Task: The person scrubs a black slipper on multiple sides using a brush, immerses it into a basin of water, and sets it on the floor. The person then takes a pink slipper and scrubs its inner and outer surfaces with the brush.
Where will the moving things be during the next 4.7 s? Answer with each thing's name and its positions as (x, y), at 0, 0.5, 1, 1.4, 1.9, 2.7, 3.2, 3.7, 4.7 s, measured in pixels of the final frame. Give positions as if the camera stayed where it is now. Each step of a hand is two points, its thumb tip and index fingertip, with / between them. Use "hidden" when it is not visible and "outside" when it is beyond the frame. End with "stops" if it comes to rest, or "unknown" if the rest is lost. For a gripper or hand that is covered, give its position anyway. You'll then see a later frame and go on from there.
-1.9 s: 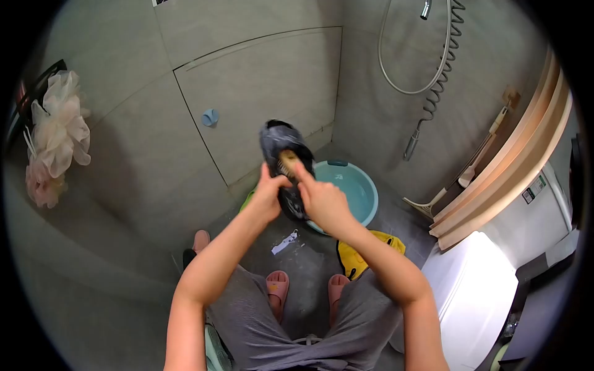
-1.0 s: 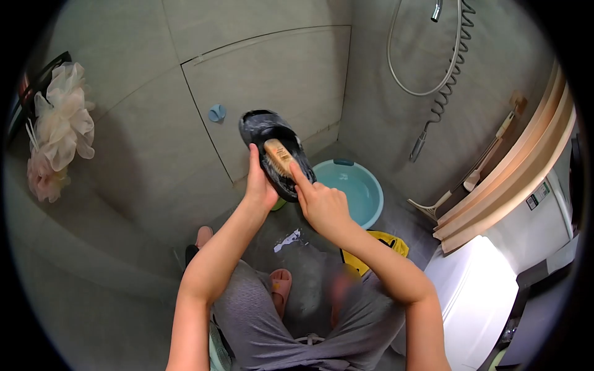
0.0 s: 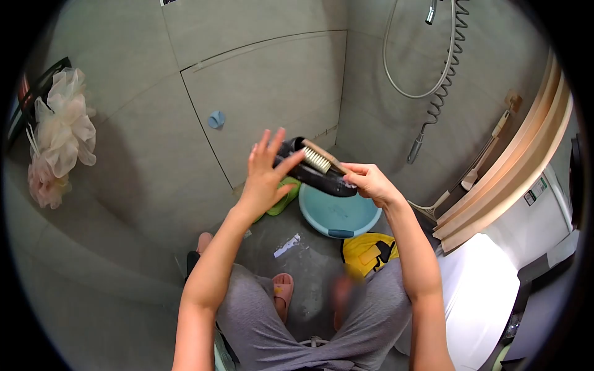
black slipper: (316, 173) (293, 169) (292, 165) (289, 171) (286, 192) (293, 195) (280, 187) (241, 168) (282, 179)
wooden scrub brush: (321, 158) (338, 128) (311, 136) (312, 137) (282, 166) (301, 141) (290, 156) (297, 150) (295, 156)
left hand: (291, 184)/(300, 155) (287, 182)/(283, 166) (291, 179)/(281, 164) (291, 181)/(278, 166) (291, 181)/(288, 167) (289, 173)/(282, 159) (286, 167)/(277, 158) (274, 165)/(271, 155) (282, 178)/(276, 159)
right hand: (345, 178)/(336, 167) (356, 148)/(353, 133) (330, 173)/(323, 144) (330, 174)/(322, 144) (312, 197)/(296, 172) (316, 177)/(310, 149) (312, 191)/(303, 166) (317, 185)/(311, 158) (313, 187)/(310, 159)

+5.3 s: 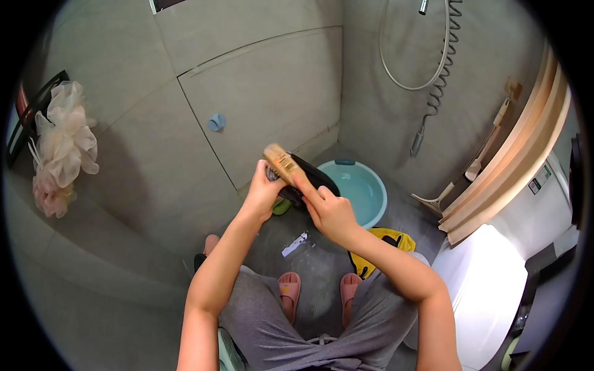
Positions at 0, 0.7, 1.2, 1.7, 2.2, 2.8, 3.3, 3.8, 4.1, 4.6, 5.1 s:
black slipper: (306, 178) (317, 178) (320, 158) (313, 182) (300, 143) (313, 144) (313, 154) (311, 155) (313, 156) (312, 157) (321, 160)
wooden scrub brush: (284, 165) (295, 158) (341, 141) (313, 154) (322, 142) (308, 149) (340, 129) (335, 137) (347, 132) (323, 151) (298, 166)
left hand: (291, 177)/(280, 165) (286, 175)/(278, 164) (302, 180)/(304, 155) (298, 180)/(298, 166) (297, 179)/(300, 157) (295, 173)/(293, 159) (293, 176)/(294, 159) (291, 176)/(290, 162) (291, 178)/(291, 162) (290, 179)/(292, 161) (293, 184)/(295, 168)
right hand: (307, 199)/(300, 173) (314, 190)/(307, 164) (336, 171)/(341, 156) (331, 178)/(334, 146) (338, 173)/(338, 145) (329, 181)/(325, 153) (351, 159)/(352, 132) (346, 168)/(344, 143) (353, 161)/(355, 137) (340, 183)/(335, 159) (323, 197)/(312, 173)

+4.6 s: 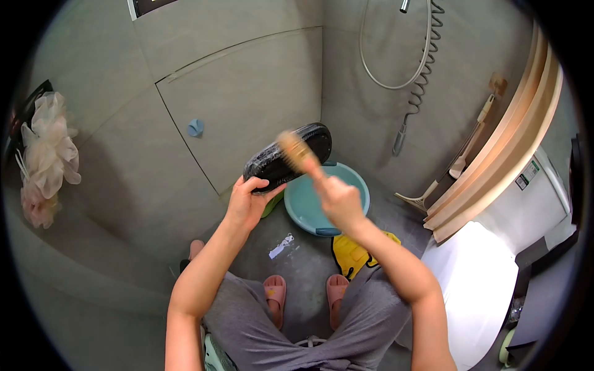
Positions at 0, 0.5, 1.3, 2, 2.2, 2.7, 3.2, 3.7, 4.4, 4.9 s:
black slipper: (287, 160) (296, 163) (314, 194) (290, 174) (288, 183) (281, 184) (282, 184) (286, 184) (287, 184) (280, 183)
wooden scrub brush: (298, 153) (272, 169) (345, 126) (265, 180) (300, 133) (271, 162) (294, 136) (302, 134) (309, 128) (277, 154)
left hand: (265, 183)/(267, 165) (269, 188)/(270, 172) (302, 200)/(289, 174) (288, 184)/(275, 168) (291, 189)/(275, 167) (284, 185)/(269, 166) (286, 185)/(273, 167) (286, 183)/(281, 173) (282, 180)/(279, 172) (278, 178)/(275, 171)
right hand: (317, 185)/(310, 161) (299, 200)/(286, 177) (337, 151)/(353, 127) (303, 197)/(277, 184) (323, 170)/(309, 141) (302, 191)/(282, 173) (311, 170)/(304, 145) (312, 169)/(308, 141) (317, 166)/(311, 138) (296, 190)/(284, 164)

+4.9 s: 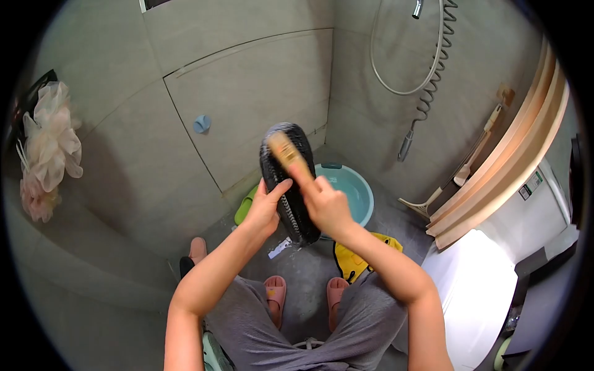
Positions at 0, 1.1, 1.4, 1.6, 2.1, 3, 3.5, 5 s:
black slipper: (290, 184) (296, 179) (295, 180) (294, 180) (302, 183) (282, 179) (288, 183) (297, 169)
wooden scrub brush: (288, 155) (284, 158) (301, 147) (299, 142) (330, 128) (395, 238) (369, 252) (315, 124)
left hand: (288, 179)/(284, 172) (282, 172)/(274, 156) (277, 168)/(275, 156) (274, 166)/(272, 156) (280, 170)/(280, 161) (278, 180)/(273, 170) (283, 179)/(280, 173) (294, 182)/(277, 152)
right hand: (306, 192)/(295, 166) (303, 196)/(294, 168) (312, 188)/(304, 158) (312, 182)/(308, 150) (337, 157)/(338, 131) (385, 249)/(396, 239) (365, 266)/(372, 255) (323, 159)/(323, 132)

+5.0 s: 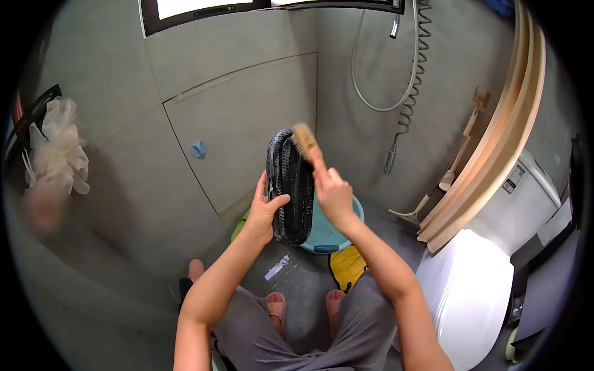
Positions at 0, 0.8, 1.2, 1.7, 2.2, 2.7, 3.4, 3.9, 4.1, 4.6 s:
black slipper: (291, 185) (280, 186) (278, 182) (266, 178) (257, 178) (260, 177) (289, 190) (290, 195) (297, 198) (255, 177)
wooden scrub brush: (306, 144) (293, 168) (289, 178) (274, 197) (278, 188) (286, 187) (298, 172) (298, 168) (320, 154) (275, 201)
left hand: (289, 197)/(271, 171) (273, 185)/(260, 169) (263, 177)/(257, 166) (251, 174)/(245, 168) (246, 176)/(237, 171) (244, 174)/(236, 167) (284, 188)/(268, 176) (288, 196)/(271, 178) (292, 197)/(276, 181) (243, 180)/(244, 174)
right hand: (314, 176)/(314, 150) (306, 201)/(301, 177) (304, 213)/(299, 187) (291, 234)/(286, 204) (295, 220)/(290, 191) (300, 222)/(296, 193) (306, 207)/(306, 178) (309, 200)/(308, 172) (327, 184)/(327, 159) (301, 232)/(285, 211)

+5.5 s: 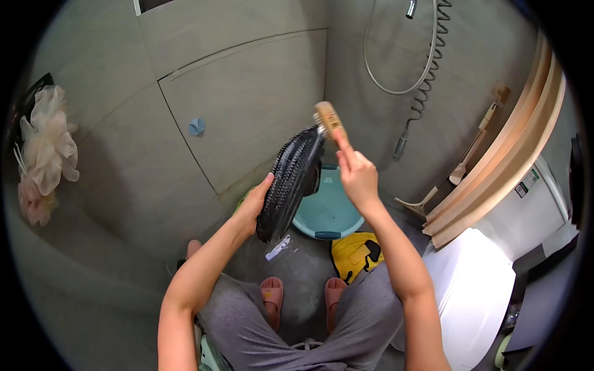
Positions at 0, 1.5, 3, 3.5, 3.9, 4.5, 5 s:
black slipper: (291, 183) (277, 166) (280, 178) (274, 177) (262, 179) (256, 166) (266, 165)
wooden scrub brush: (331, 124) (303, 149) (306, 146) (282, 167) (276, 174) (280, 182) (279, 172)
left hand: (270, 172)/(287, 185) (259, 186)/(255, 165) (264, 174)/(262, 175) (257, 169)/(261, 171) (250, 167)/(258, 179) (256, 178)/(252, 168) (277, 186)/(268, 170)
right hand: (339, 154)/(338, 129) (321, 178)/(315, 153) (316, 182)/(317, 154) (302, 202)/(297, 175) (298, 207)/(293, 179) (303, 204)/(297, 181) (290, 192)/(285, 173)

